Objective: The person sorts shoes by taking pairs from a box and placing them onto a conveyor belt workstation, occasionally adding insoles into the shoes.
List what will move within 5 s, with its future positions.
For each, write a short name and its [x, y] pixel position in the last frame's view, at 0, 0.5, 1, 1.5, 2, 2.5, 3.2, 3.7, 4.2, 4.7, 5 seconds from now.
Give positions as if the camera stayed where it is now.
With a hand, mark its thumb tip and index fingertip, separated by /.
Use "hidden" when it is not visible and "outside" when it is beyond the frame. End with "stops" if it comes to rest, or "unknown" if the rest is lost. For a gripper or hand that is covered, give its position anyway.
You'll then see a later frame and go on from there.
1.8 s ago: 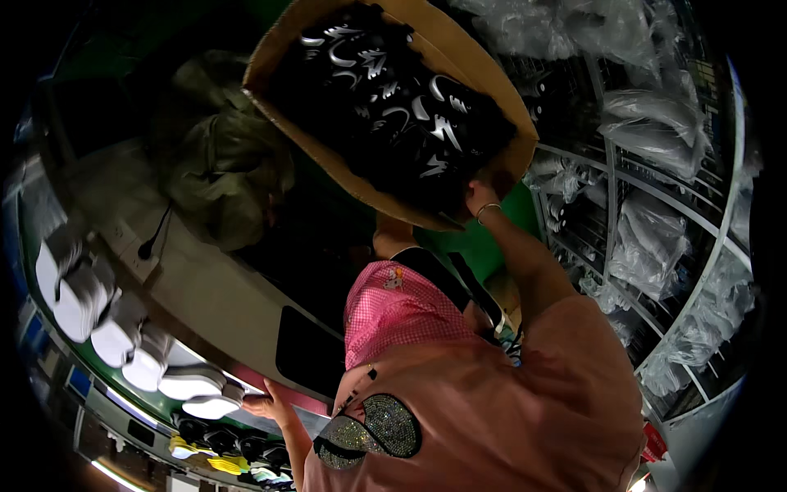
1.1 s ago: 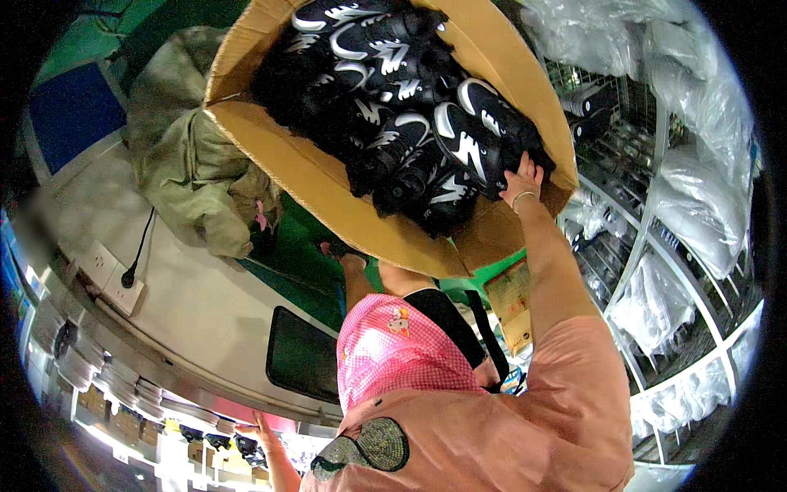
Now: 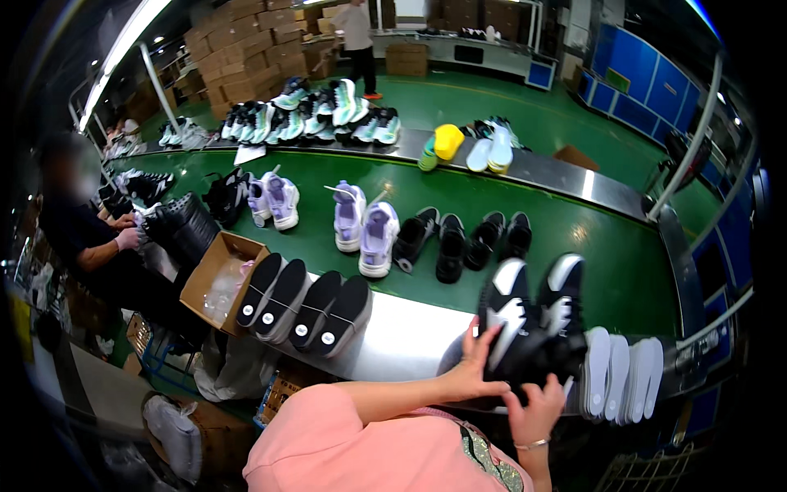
pair of black and white sneakers: [532, 322] [459, 337] [462, 340] [463, 337] [461, 338] [475, 335] [540, 238] stops
left hand: [503, 389]/[491, 325] [449, 357]/[454, 330] [461, 330]/[462, 324] [468, 283]/[457, 289] [460, 312]/[453, 312] [471, 329]/[469, 315] [447, 338]/[446, 327] [495, 363]/[499, 345] [491, 355]/[477, 323] [497, 363]/[478, 327] [490, 379]/[478, 343]
right hand: [506, 398]/[525, 393] [487, 358]/[497, 344] [492, 346]/[491, 334] [488, 286]/[497, 300] [491, 332]/[497, 327] [495, 355]/[503, 359] [579, 295]/[584, 291] outside outside outside outside

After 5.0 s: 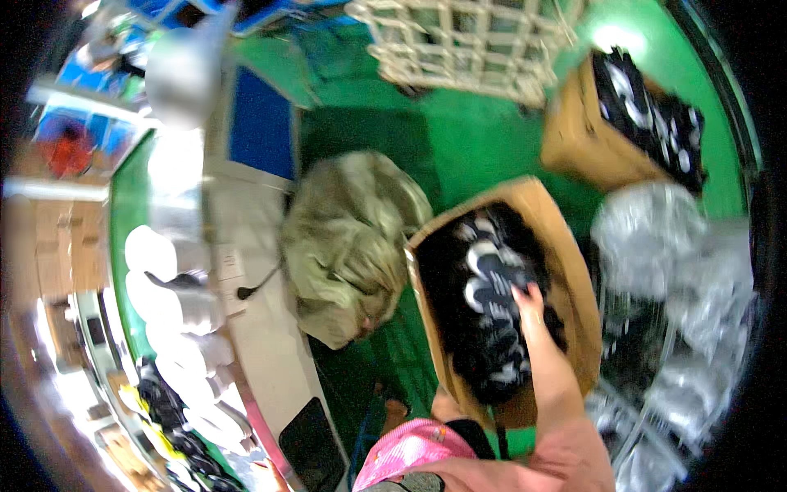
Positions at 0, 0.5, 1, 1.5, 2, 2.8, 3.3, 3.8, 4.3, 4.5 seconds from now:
pair of black and white sneakers: [502, 278] [315, 426] [233, 463] [238, 480] [244, 466] [241, 474] [222, 445] [140, 343] [143, 349] [143, 349]
left hand: [274, 455]/[257, 455] [287, 463]/[261, 452] [242, 488]/[247, 475] outside/[243, 490] [227, 481]/[226, 478] [236, 489]/[235, 488] [232, 484]/[224, 481] [264, 460]/[258, 458] [255, 452]/[243, 447] [244, 443]/[229, 436]
right hand: [513, 288]/[517, 280] [347, 451]/[336, 414] [232, 479]/[243, 472] outside/[218, 485] [225, 467]/[224, 463] [232, 485]/[224, 481] [216, 463]/[214, 455] [128, 363]/[128, 352] [222, 428]/[217, 422] [359, 405]/[358, 398]

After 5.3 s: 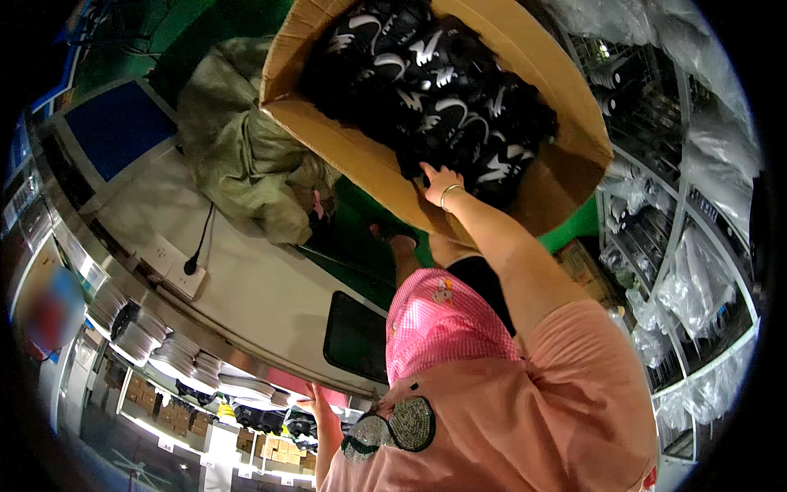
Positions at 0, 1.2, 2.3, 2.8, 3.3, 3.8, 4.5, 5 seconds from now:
pair of black and white sneakers: [430, 141] [251, 422] [307, 397] [309, 400] stops
left hand: [312, 382]/[298, 395] [308, 418]/[296, 404] [327, 399]/[321, 409] [329, 404]/[318, 412] [335, 408]/[322, 417] [334, 407]/[318, 416] outside outside
right hand: [434, 188]/[426, 162] [321, 440]/[303, 433] [339, 397]/[332, 396] [341, 398]/[332, 397] [280, 407]/[272, 401] [439, 160]/[428, 122] outside unknown

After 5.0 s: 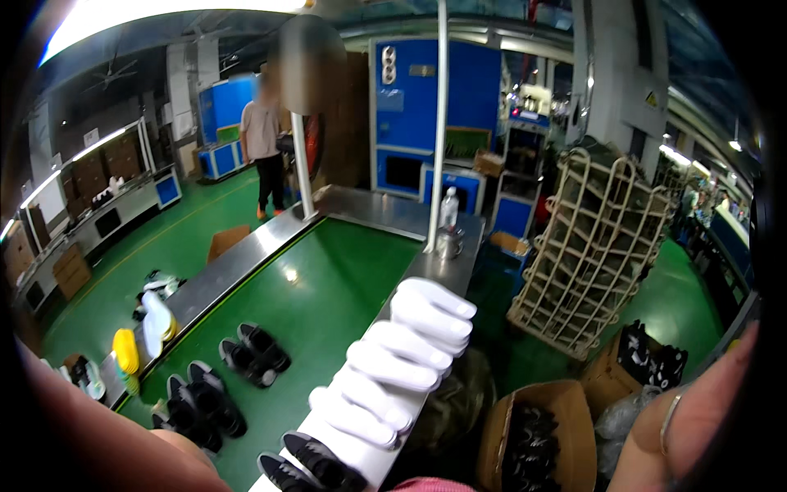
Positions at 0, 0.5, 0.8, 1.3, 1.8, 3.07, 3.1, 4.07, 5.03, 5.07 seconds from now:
left hand: outside/[145, 398] [131, 488]/[70, 381] unknown
right hand: [699, 399]/[720, 353] [555, 461]/[558, 461] [522, 456]/[526, 455] [506, 461]/[507, 463] [497, 471]/[500, 472] [488, 476]/[492, 480] [486, 476]/[490, 480] [484, 472]/[484, 476] [332, 477]/[318, 469] [329, 476]/[318, 470]

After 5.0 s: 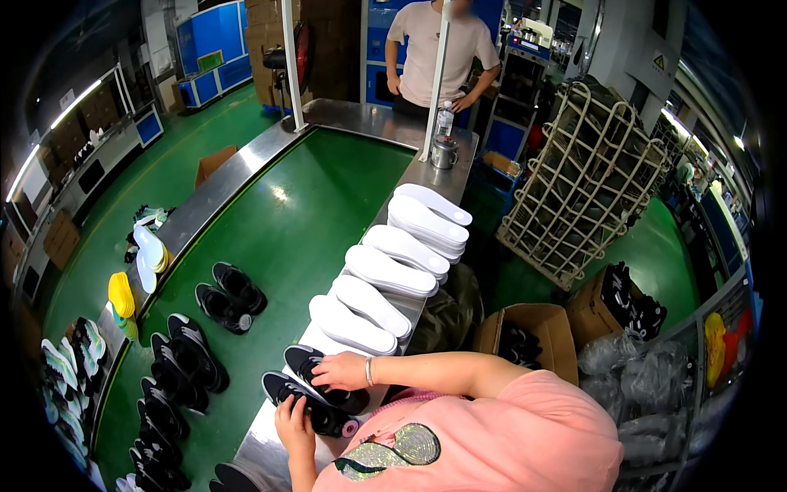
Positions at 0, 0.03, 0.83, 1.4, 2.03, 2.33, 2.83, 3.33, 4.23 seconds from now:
pair of black and white sneakers: [315, 390] [313, 394] [324, 384] [315, 386] [278, 271] [271, 250] hidden hidden hidden
left hand: [305, 412]/[302, 401] [302, 411]/[299, 401] [290, 361]/[288, 367] [308, 397]/[295, 391] [218, 460]/[232, 411] [164, 441]/[141, 399] [401, 298]/[402, 304] [501, 354]/[498, 353] [487, 338]/[483, 336]
right hand: [330, 391]/[316, 384] [328, 390]/[316, 385] [304, 358]/[312, 355] [333, 408]/[343, 394] [289, 277]/[299, 270] [277, 250]/[283, 245] [476, 325]/[476, 319] [516, 421]/[518, 420] [529, 388]/[527, 386]

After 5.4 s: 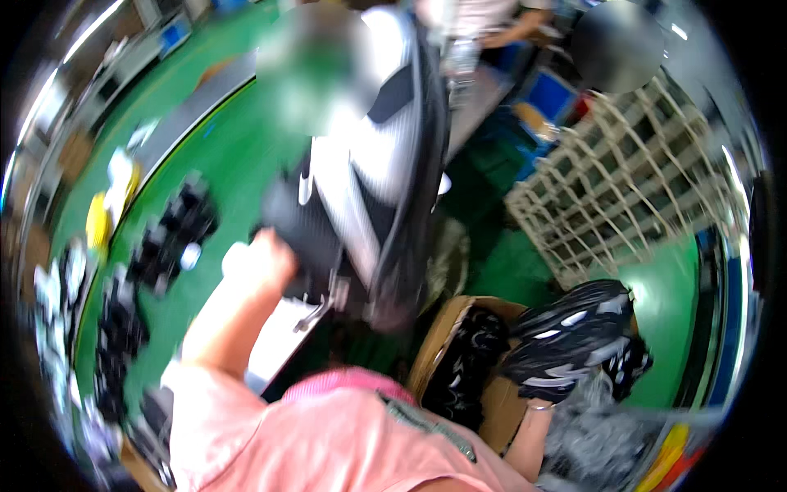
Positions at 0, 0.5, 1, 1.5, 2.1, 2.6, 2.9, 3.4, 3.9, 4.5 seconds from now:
pair of black and white sneakers: [363, 172] [221, 141] [233, 174] [214, 187] stops
pair of black and white sneakers: [569, 338] [356, 74] [281, 144] [272, 148] stops
pair of black and white sneakers: [463, 363] [463, 363] [463, 363] [463, 363] [463, 363] [423, 371] [426, 373] [474, 373] [531, 365] [345, 100]
pair of black and white sneakers: [489, 334] [489, 334] [489, 334] [489, 334] [489, 334] [489, 334] [482, 326] [485, 332] [502, 405] [566, 337]
left hand: [367, 208]/[386, 181] [223, 153]/[220, 161] [238, 176]/[232, 183] [290, 238]/[287, 216] [467, 354]/[460, 353] [428, 347]/[417, 340] [428, 351]/[419, 344] [468, 359]/[466, 352] [519, 372]/[526, 356] [331, 129]/[345, 116]
right hand: [542, 347]/[544, 338] [343, 113]/[361, 94] [278, 142]/[282, 145] [473, 329]/[477, 324] [466, 401]/[470, 394] [504, 344]/[503, 338] [500, 340]/[498, 337] [499, 347]/[497, 347] [499, 383]/[491, 379] [533, 337]/[530, 331]

